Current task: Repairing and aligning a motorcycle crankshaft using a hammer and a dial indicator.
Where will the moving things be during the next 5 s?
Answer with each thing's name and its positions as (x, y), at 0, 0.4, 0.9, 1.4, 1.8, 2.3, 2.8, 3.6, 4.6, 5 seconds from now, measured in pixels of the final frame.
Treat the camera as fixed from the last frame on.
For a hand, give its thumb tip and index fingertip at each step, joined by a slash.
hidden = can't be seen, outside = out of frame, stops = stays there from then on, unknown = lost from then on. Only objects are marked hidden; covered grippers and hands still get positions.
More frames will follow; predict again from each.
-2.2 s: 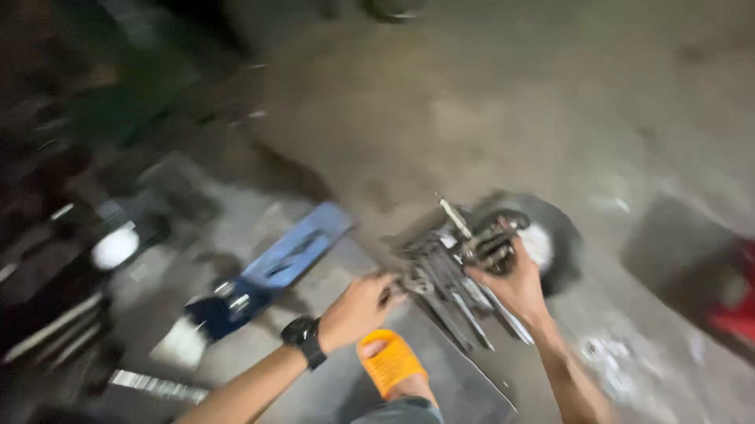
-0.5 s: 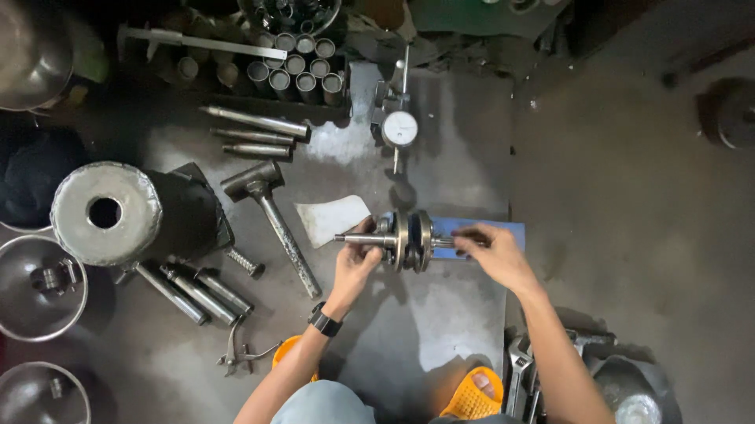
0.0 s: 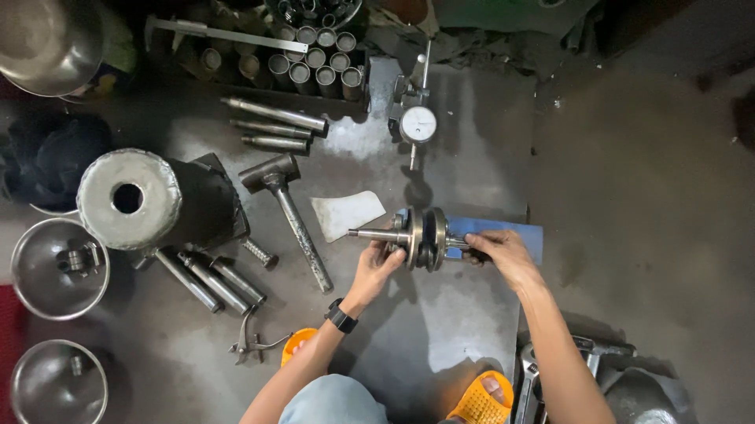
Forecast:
white plastic sheet piece: (348, 214) (348, 214) (355, 200) (367, 189) (367, 189) (367, 189) (367, 189) (367, 189) (367, 189) (375, 190)
left hand: (401, 253)/(396, 225) (398, 254)/(396, 231) (336, 226)/(324, 220) (395, 258)/(386, 229) (403, 257)/(397, 230) (402, 257)/(396, 231) (402, 256)/(396, 231) (399, 256)/(394, 231) (375, 249)/(374, 231) (370, 213)/(368, 179)
right hand: (467, 239)/(467, 245) (468, 247)/(469, 239) (473, 235)/(470, 243) (468, 251)/(469, 232) (469, 252)/(472, 239) (472, 238)/(470, 244) (468, 254)/(467, 229) (476, 235)/(473, 242) (473, 251)/(472, 236) (509, 215)/(503, 211)

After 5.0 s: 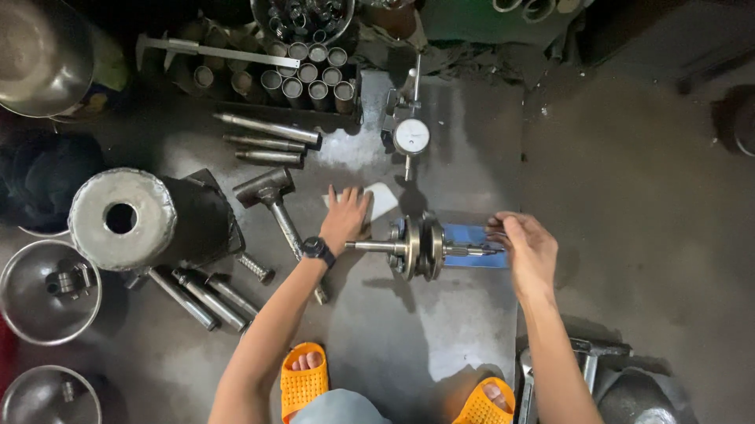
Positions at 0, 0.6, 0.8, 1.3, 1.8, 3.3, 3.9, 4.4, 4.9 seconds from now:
dial indicator on magnetic stand: (409, 130) (408, 145) (408, 151) (412, 142) (381, 183) stops
white plastic sheet piece: (370, 201) (359, 224) stops
left hand: (366, 224)/(364, 190) (379, 144)/(396, 150) (387, 153)/(392, 154) (394, 153)/(388, 101) (370, 179)/(377, 141) (389, 165)/(388, 179) (392, 167)/(392, 180) (383, 163)/(396, 174) (377, 168)/(394, 175)
right hand: (505, 222)/(499, 219) (496, 247)/(494, 243) (486, 248)/(483, 243) (449, 241)/(451, 231) (461, 249)/(463, 239) (398, 262)/(403, 225) stops

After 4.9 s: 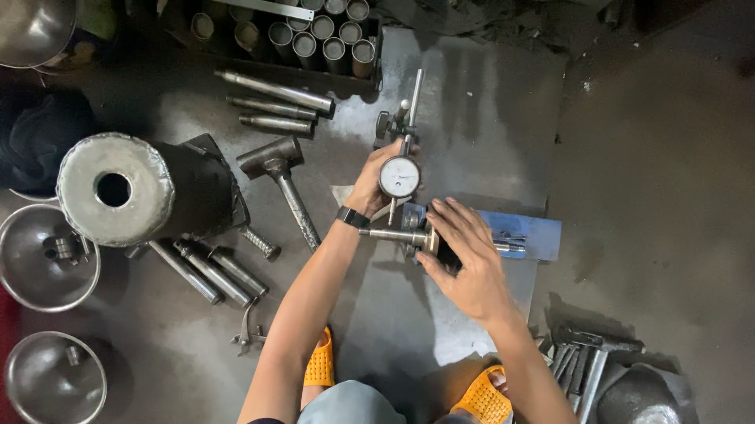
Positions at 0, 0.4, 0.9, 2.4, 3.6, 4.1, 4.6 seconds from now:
left hand: (397, 143)/(415, 152) (410, 147)/(415, 154) (404, 143)/(414, 148) (372, 157)/(382, 110) (377, 159)/(381, 115) stops
right hand: (420, 256)/(430, 214) (421, 256)/(432, 214) (421, 256)/(432, 214) (491, 240)/(489, 250) (489, 244)/(490, 256) (486, 260)/(487, 242) (488, 258)/(488, 243)

